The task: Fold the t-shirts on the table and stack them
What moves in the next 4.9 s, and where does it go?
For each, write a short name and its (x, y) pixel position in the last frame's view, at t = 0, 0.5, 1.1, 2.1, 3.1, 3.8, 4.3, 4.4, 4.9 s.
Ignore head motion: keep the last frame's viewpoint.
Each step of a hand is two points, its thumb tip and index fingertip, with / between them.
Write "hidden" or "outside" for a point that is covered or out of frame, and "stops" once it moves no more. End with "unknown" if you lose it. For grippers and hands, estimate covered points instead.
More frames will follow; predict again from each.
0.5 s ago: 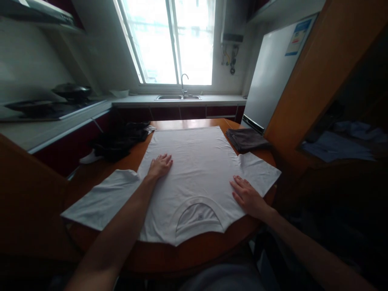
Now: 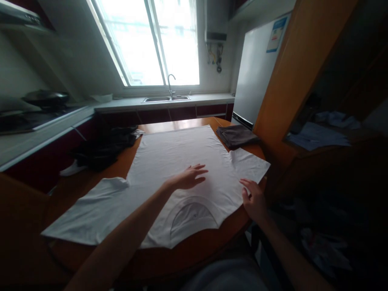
left hand: (204, 179)/(208, 172) (230, 162)/(227, 155) (231, 166)/(230, 157) (230, 166)/(230, 158) (215, 162)/(218, 158) (213, 174)/(224, 161) (212, 173)/(219, 160) (215, 166)/(217, 157) (213, 158)/(214, 153)
right hand: (244, 189)/(238, 182) (238, 191)/(235, 179) (241, 190)/(236, 181) (265, 165)/(263, 165) (226, 183)/(218, 176) (248, 164)/(244, 163) (242, 165)/(238, 162) (239, 166)/(235, 163) (227, 152)/(226, 154)

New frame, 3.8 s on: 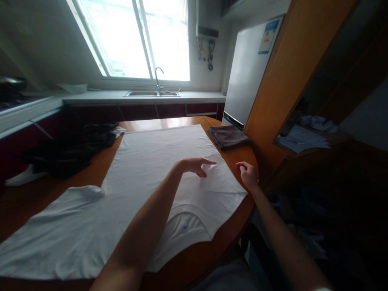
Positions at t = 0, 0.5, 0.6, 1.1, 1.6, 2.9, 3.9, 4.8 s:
left hand: (204, 178)/(216, 163) (204, 178)/(211, 163) (207, 170)/(209, 159) (204, 161)/(206, 155) (204, 161)/(209, 156) (201, 160)/(200, 158) (199, 184)/(207, 180) (209, 164)/(212, 157)
right hand: (241, 167)/(236, 166) (234, 168)/(230, 165) (231, 169)/(228, 165) (219, 154)/(218, 155) (219, 155)/(219, 156) (222, 152)/(220, 154) (221, 153)/(220, 155) (211, 167)/(210, 157)

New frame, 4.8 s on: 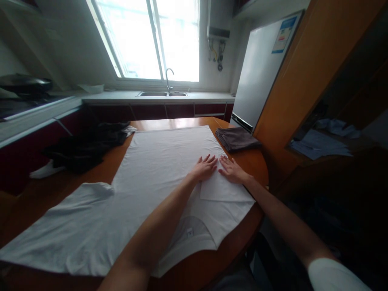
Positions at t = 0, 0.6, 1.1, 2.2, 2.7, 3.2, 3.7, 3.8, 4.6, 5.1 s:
right hand: (218, 170)/(217, 159) (229, 159)/(231, 153) (222, 176)/(220, 165) (205, 209)/(203, 189) (218, 170)/(226, 161) (218, 159)/(225, 151) (221, 158)/(224, 154) (231, 154)/(229, 152) stops

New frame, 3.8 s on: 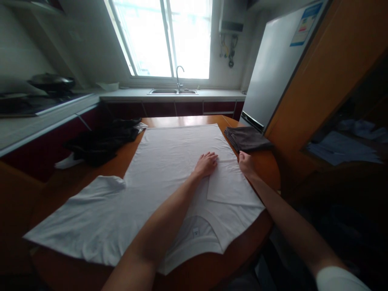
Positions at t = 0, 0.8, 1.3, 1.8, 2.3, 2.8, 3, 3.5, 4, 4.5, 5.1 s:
left hand: (215, 162)/(218, 156) (218, 163)/(220, 157) (214, 160)/(215, 155) (240, 177)/(242, 167) (257, 225)/(265, 206) (253, 245)/(267, 223) (208, 227)/(222, 211) (67, 233)/(70, 222) (36, 237)/(40, 233) (35, 228)/(34, 230) (116, 176)/(121, 172)
right hand: (240, 154)/(238, 152) (241, 156)/(237, 153) (242, 155)/(240, 151) (242, 154)/(240, 150) (245, 154)/(243, 150) (245, 155)/(243, 152) (244, 156)/(242, 153) (242, 152)/(238, 150) (180, 152)/(175, 153) (153, 174)/(147, 177) (152, 179)/(149, 178)

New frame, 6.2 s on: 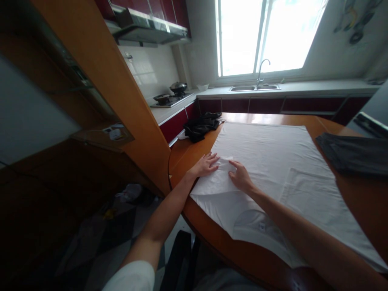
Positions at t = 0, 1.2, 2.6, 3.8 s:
left hand: (218, 167)/(220, 157) (224, 166)/(224, 158) (225, 167)/(223, 158) (239, 168)/(234, 157)
right hand: (230, 172)/(226, 160) (236, 169)/(235, 169) (243, 168)/(239, 168) (288, 185)/(293, 177)

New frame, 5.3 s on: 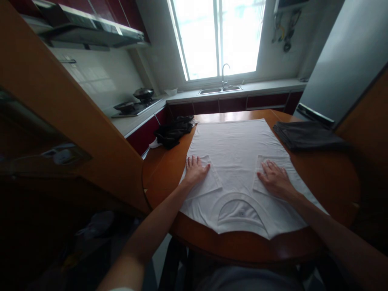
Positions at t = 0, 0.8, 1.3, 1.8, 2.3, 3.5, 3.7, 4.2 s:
left hand: (208, 165)/(198, 158) (215, 168)/(210, 157) (216, 169)/(210, 157) (210, 164)/(201, 156) (209, 163)/(202, 156) (196, 169)/(195, 160) (197, 169)/(196, 160) (195, 193)/(195, 178)

